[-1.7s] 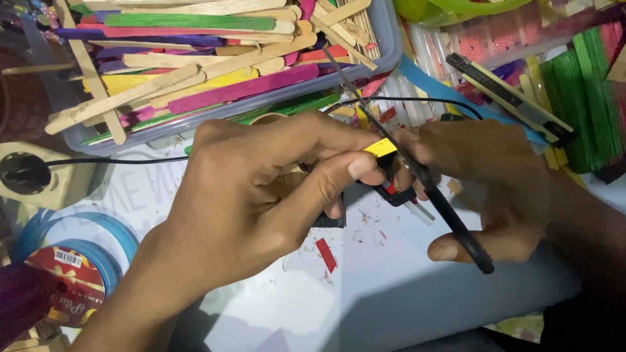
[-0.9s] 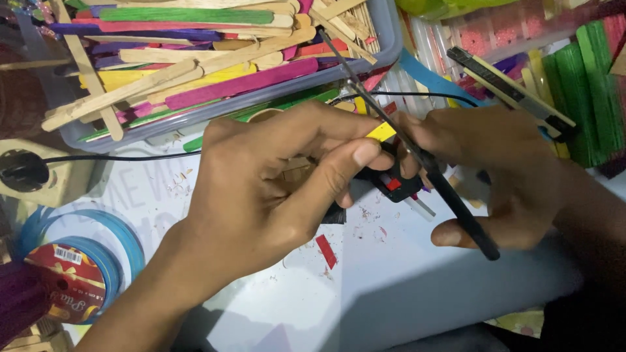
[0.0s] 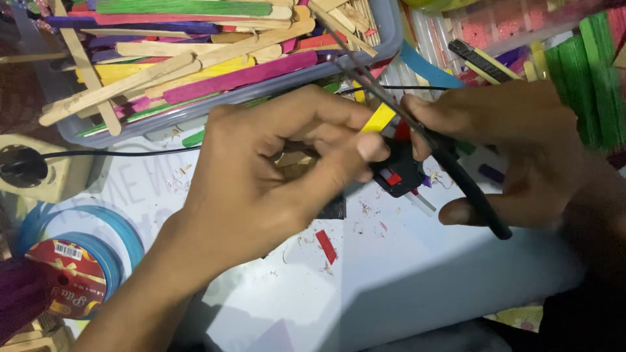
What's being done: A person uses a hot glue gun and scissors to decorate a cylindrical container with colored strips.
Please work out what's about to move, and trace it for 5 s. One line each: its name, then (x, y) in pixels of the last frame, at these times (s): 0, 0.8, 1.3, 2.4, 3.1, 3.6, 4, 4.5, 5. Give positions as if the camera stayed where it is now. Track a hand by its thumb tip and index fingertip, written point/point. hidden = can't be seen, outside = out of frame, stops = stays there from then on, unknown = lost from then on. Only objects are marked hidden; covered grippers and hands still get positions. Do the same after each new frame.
black-handled scissors: (416, 125) (419, 129) (416, 129) (412, 129) (410, 130) (409, 129) (409, 130) (448, 118) (377, 251)
yellow craft stick: (378, 120) (379, 114) (378, 116) (374, 116) (373, 118) (372, 117) (372, 118) (375, 111) (218, 47)
left hand: (378, 146)/(374, 131) (369, 132)/(376, 124) (371, 132)/(377, 124) (359, 129)/(373, 122) (362, 132)/(372, 130) (358, 130)/(370, 126) (360, 134)/(370, 128) (362, 129)/(373, 102) (253, 64)/outside
right hand: (440, 222)/(417, 100) (445, 225)/(410, 103) (445, 222)/(409, 101) (440, 219)/(404, 104) (438, 219)/(406, 104) (434, 219)/(406, 107) (436, 220)/(407, 108) (448, 192)/(438, 49) (424, 281)/(380, 245)

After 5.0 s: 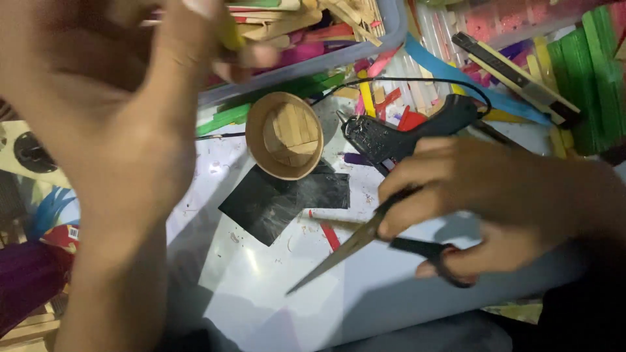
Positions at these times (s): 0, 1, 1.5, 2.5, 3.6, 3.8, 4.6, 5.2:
black-handled scissors: (377, 230) (343, 254) stops
yellow craft stick: (229, 31) (304, 26) (303, 26) (355, 75) (373, 109) (373, 112) stops
black hot glue gun: (403, 139) (393, 148) (432, 120) (528, 97) (498, 110) (497, 109) (503, 106) (500, 113)
left hand: (261, 49)/outside (309, 57)/outside (314, 57)/(305, 34) (336, 101)/(353, 106) (373, 133)/(407, 135) (375, 135)/(408, 138) stops
right hand: (423, 267)/(381, 231) (427, 146)/(386, 114) (444, 151)/(434, 99) (455, 124)/(539, 81) (480, 132)/(464, 94) (496, 120)/(491, 97) (492, 116)/(485, 93) (477, 123)/(461, 86)

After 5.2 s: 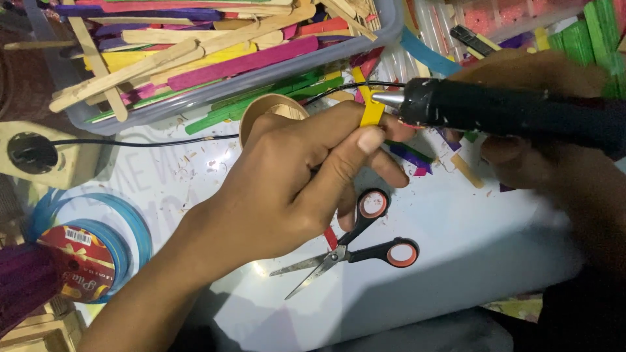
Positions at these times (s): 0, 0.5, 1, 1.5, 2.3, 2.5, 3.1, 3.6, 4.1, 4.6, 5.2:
yellow craft stick: (372, 111) (370, 107) (369, 105) (357, 91) (311, 33) (401, 119) (488, 149) (499, 92) (466, 135) (450, 141) (443, 144)
black hot glue gun: (499, 110) (502, 102) (504, 103) (511, 68) (404, 156) (427, 175) stops
red paper cup with lettering: (274, 118) (274, 118) (274, 118) (274, 118) (274, 118) (274, 118) (274, 118) (307, 118) (398, 110) (404, 109) (399, 106)
left hand: (369, 137)/(406, 139) (366, 133)/(403, 136) (366, 130)/(398, 141) (354, 123)/(382, 143) (317, 76)/(337, 108) (382, 147)/(393, 168) (376, 155)/(336, 188) (322, 145)/(306, 148) (387, 138)/(371, 97) (424, 170)/(404, 158) (424, 172)/(398, 154)
right hand: (476, 120)/(460, 82) (489, 126)/(480, 73) (466, 119)/(462, 125) (484, 115)/(478, 84) (449, 154)/(401, 128) (425, 172)/(406, 116) (459, 178)/(447, 137) (479, 116)/(482, 75) (458, 163)/(463, 116) (449, 163)/(470, 131) (447, 165)/(465, 138)

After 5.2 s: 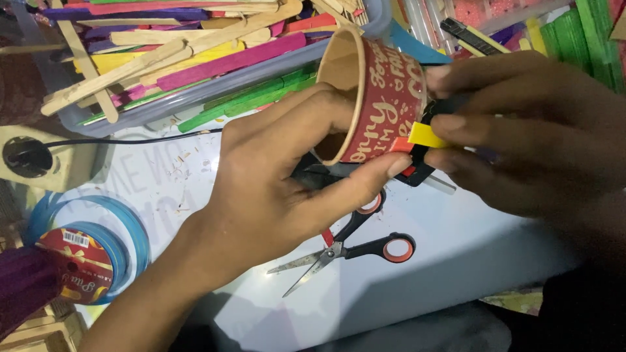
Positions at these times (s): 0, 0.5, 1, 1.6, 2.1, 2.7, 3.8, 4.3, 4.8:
yellow craft stick: (428, 137) (422, 136) (417, 137) (413, 137) (410, 139) (407, 140) (402, 145) (391, 149) (394, 149)
left hand: (404, 164)/(378, 148) (400, 164)/(375, 146) (397, 161)/(366, 150) (397, 159)/(368, 149) (397, 158)/(369, 153) (394, 157)/(369, 151) (384, 161)/(376, 143) (379, 158)/(369, 139) (369, 141)/(380, 129)
right hand: (434, 158)/(449, 131) (434, 150)/(446, 130) (436, 155)/(441, 130) (431, 149)/(436, 128) (433, 155)/(434, 132) (434, 161)/(429, 139) (428, 166)/(427, 147) (417, 168)/(414, 151) (407, 156)/(418, 146)

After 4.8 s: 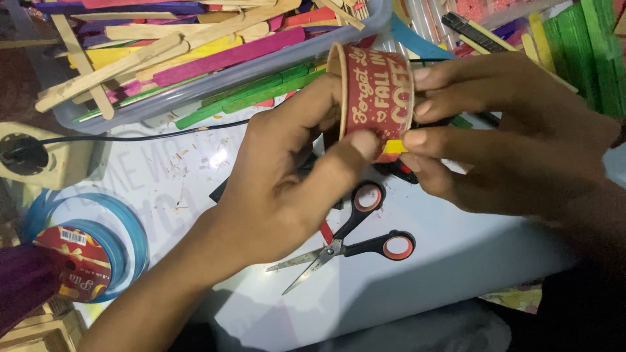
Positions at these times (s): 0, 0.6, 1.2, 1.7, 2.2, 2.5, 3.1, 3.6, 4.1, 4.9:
yellow craft stick: (396, 147) (418, 150) (423, 153) (438, 139) (441, 111) (458, 105) (426, 126) (412, 135) (418, 138) (411, 136)
red paper cup with lettering: (374, 100) (367, 97) (372, 100) (379, 87) (392, 73) (394, 89) (385, 86) (378, 93) (386, 98) (378, 86)
left hand: (372, 138)/(383, 127) (388, 149)/(354, 126) (391, 160)/(351, 124) (388, 142)/(362, 95) (366, 118)/(369, 43) (287, 60)/(315, 44) (404, 145)/(388, 120) (400, 151)/(388, 130) (404, 155)/(396, 132) (401, 146)/(400, 121)
right hand: (409, 153)/(421, 143) (442, 160)/(443, 121) (462, 101)/(449, 106) (424, 168)/(427, 106) (426, 134)/(443, 96) (441, 127)/(471, 92) (425, 137)/(446, 116) (414, 140)/(433, 140) (428, 147)/(429, 135) (421, 142)/(436, 125)

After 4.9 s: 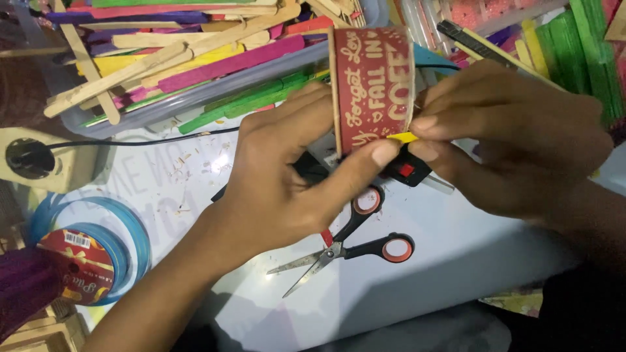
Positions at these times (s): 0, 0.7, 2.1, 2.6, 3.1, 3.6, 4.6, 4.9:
black-handled scissors: (336, 250) (336, 250) (341, 285) (438, 137) (433, 119) (428, 123) (426, 146) (415, 167)
yellow craft stick: (404, 138) (377, 94) (249, 2) (280, 17) (386, 86) (390, 105) (401, 138) (411, 160)
red paper cup with lettering: (372, 90) (313, 47) (159, 8) (208, 24) (297, 52) (316, 65) (325, 86) (336, 103)
left hand: (393, 147)/(392, 122) (349, 109)/(333, 90) (211, 68)/(222, 61) (257, 86)/(255, 56) (337, 133)/(330, 109) (349, 134)/(341, 126) (362, 158)/(347, 155) (365, 173)/(341, 172)
right hand: (415, 144)/(429, 127) (416, 128)/(423, 92) (397, 273)/(358, 250) (473, 181)/(454, 111) (448, 167)/(468, 96) (437, 157)/(460, 100) (441, 170)/(452, 121) (414, 186)/(445, 133)

